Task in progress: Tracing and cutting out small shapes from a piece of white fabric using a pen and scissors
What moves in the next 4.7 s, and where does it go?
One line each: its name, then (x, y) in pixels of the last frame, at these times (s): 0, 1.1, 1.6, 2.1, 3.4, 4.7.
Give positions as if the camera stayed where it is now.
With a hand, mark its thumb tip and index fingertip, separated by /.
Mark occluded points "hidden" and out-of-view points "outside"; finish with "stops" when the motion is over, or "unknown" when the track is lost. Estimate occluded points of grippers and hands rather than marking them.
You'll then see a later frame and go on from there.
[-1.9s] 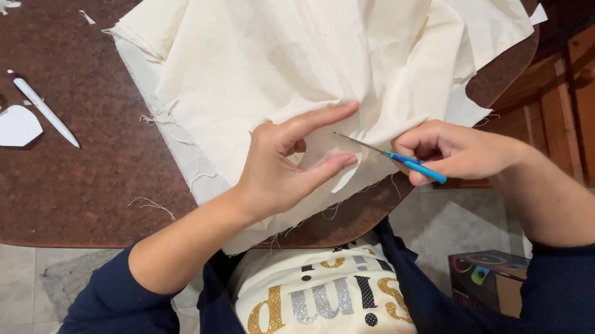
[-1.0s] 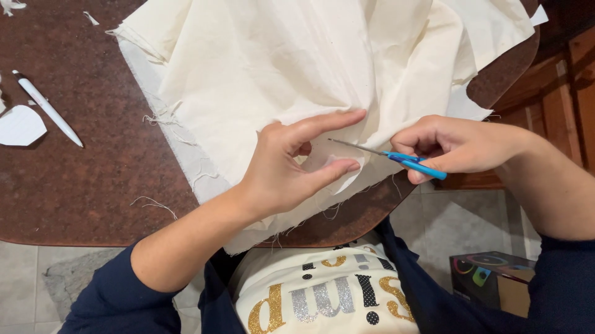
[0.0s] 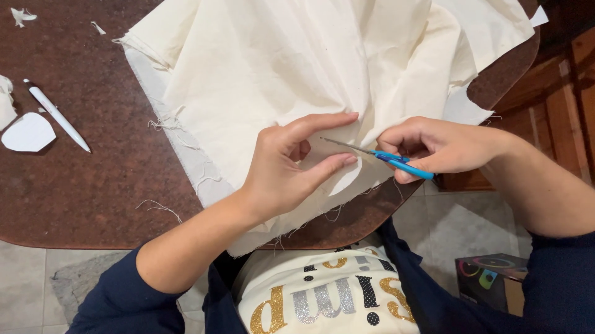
left hand: (354, 159)/(352, 120) (358, 167)/(358, 125) (359, 168)/(358, 119) (339, 145)/(345, 121) (334, 170)/(351, 140) (325, 129)/(312, 71)
right hand: (391, 179)/(414, 164) (391, 181)/(417, 166) (398, 177)/(421, 161) (400, 172)/(415, 161) (390, 174)/(415, 144) (396, 166)/(384, 168)

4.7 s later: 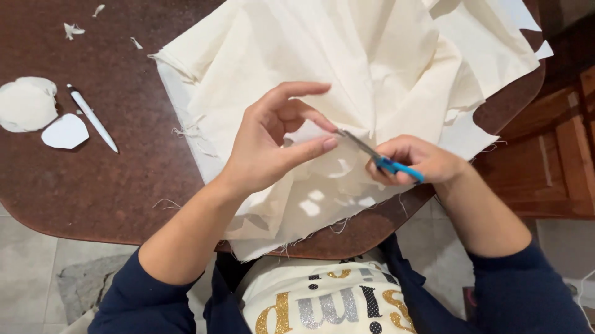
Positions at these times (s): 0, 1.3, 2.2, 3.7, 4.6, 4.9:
blue-handled scissors: (382, 162) (381, 174) (369, 177) (365, 176) (362, 177) (356, 180)
large cream fabric sheet: (335, 93) (339, 94) (335, 98) (325, 97) (321, 97) (316, 97)
thin fabric petal cutout: (313, 139) (333, 158) (320, 164) (304, 172) (296, 184) (296, 189)
left hand: (338, 142)/(329, 90) (341, 159)/(308, 185) (337, 168)/(304, 140) (321, 178)/(291, 149) (315, 188)/(279, 152) (304, 185)/(285, 162)
right hand: (402, 180)/(391, 183) (394, 199)/(388, 199) (382, 198)/(384, 193) (377, 200)/(391, 187) (373, 202)/(396, 183) (372, 207)/(388, 184)

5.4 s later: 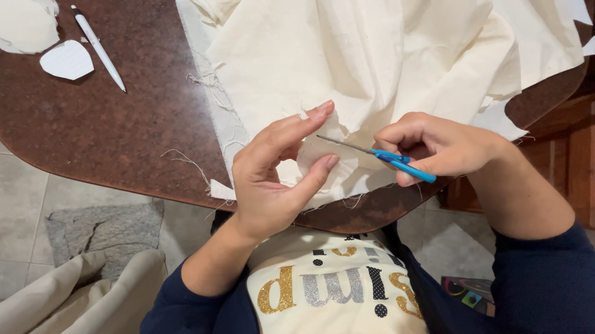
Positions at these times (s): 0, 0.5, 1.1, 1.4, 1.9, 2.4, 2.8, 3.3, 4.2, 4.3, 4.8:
blue-handled scissors: (379, 154) (384, 157) (380, 156) (373, 158) (371, 161) (368, 169) (376, 168) (349, 96) (422, 0) (394, 11) (335, 48)
large cream fabric sheet: (364, 51) (366, 50) (363, 51) (363, 52) (365, 55) (364, 55) (366, 54) (393, 61) stops
thin fabric petal cutout: (326, 161) (326, 166) (324, 169) (328, 174) (334, 180) (338, 187) (336, 184) (307, 166) (337, 22) outside outside
left hand: (334, 155)/(323, 116) (334, 158)/(323, 117) (332, 161)/(322, 118) (336, 165)/(327, 123) (344, 172)/(335, 127) (350, 183)/(342, 131) (348, 180)/(337, 123) (333, 175)/(324, 112) (364, 26)/(348, 29) outside outside
right hand: (392, 182)/(416, 158) (400, 183)/(426, 158) (393, 182)/(420, 154) (387, 185)/(411, 154) (387, 191)/(409, 159) (385, 194)/(407, 164) (397, 199)/(409, 168) (362, 111)/(319, 132) (375, 21)/(392, 22) (373, 32)/(361, 42) (326, 62)/(323, 88)

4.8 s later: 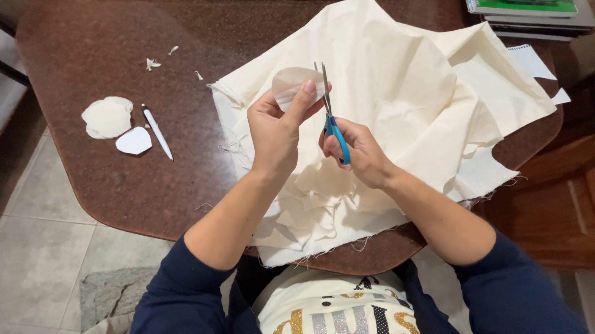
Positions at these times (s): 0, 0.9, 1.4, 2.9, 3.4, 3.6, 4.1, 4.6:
blue-handled scissors: (331, 121) (325, 123) (320, 127) (324, 125) (327, 123) stops
thin fabric petal cutout: (297, 87) (288, 84) (285, 91) (291, 94) (297, 97) stops
left hand: (317, 82)/(315, 80) (306, 78)/(307, 78) (303, 79)/(308, 79) (309, 85)/(312, 82) (316, 89)/(318, 88) (314, 86)/(316, 86) (319, 90)/(321, 92) (317, 89)/(321, 90)
right hand: (325, 131)/(326, 150) (320, 136)/(327, 153) (321, 146)/(329, 158) (323, 143)/(331, 155) (328, 140)/(331, 152) (326, 142)/(331, 152) (329, 139)/(332, 152) (333, 137)/(333, 157)

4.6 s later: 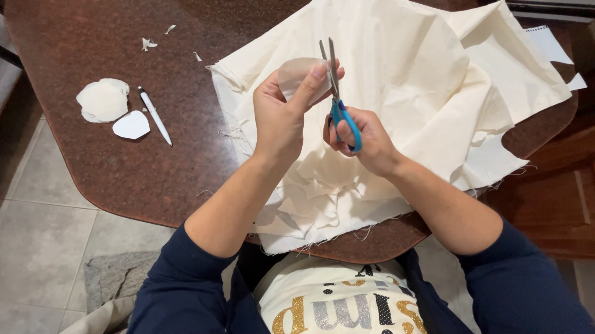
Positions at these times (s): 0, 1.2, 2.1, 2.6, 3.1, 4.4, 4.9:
blue-handled scissors: (337, 104) (402, 190) (367, 211) (208, 180) (221, 196) stops
white pen: (155, 117) (155, 117) (155, 117) (155, 117) (159, 83) (453, 175) (432, 172)
large cream fabric sheet: (372, 109) (372, 109) (372, 109) (372, 109) (372, 109) (366, 114) (367, 121)
thin fabric petal cutout: (304, 79) (108, 101) stops
white lined-paper petal template: (131, 125) (131, 125) (137, 113) (134, 181) (206, 204) (226, 150) (293, 183)
left hand: (323, 70)/(328, 71) (109, 111)/(82, 85) (131, 120)/(127, 124) (106, 185)/(110, 181) (177, 196)/(185, 196) (231, 140)/(235, 134) (372, 198)/(365, 202)
right hand: (339, 122)/(337, 143) (403, 216)/(391, 225) (367, 233)/(392, 233) (225, 198)/(241, 192) (169, 104)/(177, 106) (437, 159)/(429, 152) (409, 171)/(411, 154)

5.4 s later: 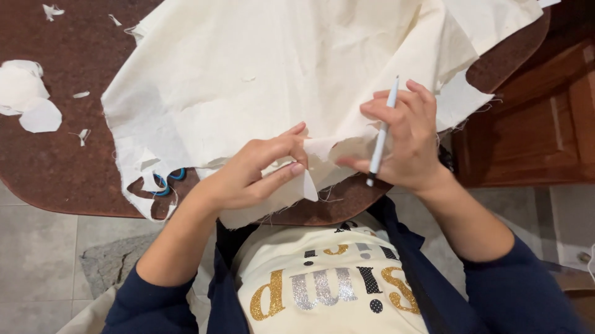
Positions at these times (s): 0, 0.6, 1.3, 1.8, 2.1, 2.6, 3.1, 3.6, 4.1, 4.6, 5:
white pen: (384, 131) (411, 163) (396, 153) (388, 147) (373, 183) (369, 189) (369, 188) (431, 144) (378, 141) (379, 131) (372, 136)
large cream fabric sheet: (302, 74) (293, 78) (297, 78) (282, 80) stops
white lined-paper petal template: (309, 184) (284, 194) (305, 172) (334, 138) (334, 154) (327, 153) stops
left hand: (300, 165)/(305, 174) (282, 178)/(312, 155) (304, 154)/(309, 158) (306, 157)/(312, 127) (307, 187)/(298, 151) (322, 207)/(323, 178) (323, 198)/(323, 172) (332, 195)/(328, 170) (338, 195)/(334, 168) stops
right hand: (336, 151)/(361, 110) (418, 141)/(403, 157) (371, 153)/(380, 144) (354, 139)/(367, 152) (351, 167)/(362, 177) (344, 179)/(349, 183) (346, 175)/(352, 184) (389, 135)/(362, 121) (349, 158)/(353, 157) (349, 149)/(356, 149) (346, 154)/(350, 155)

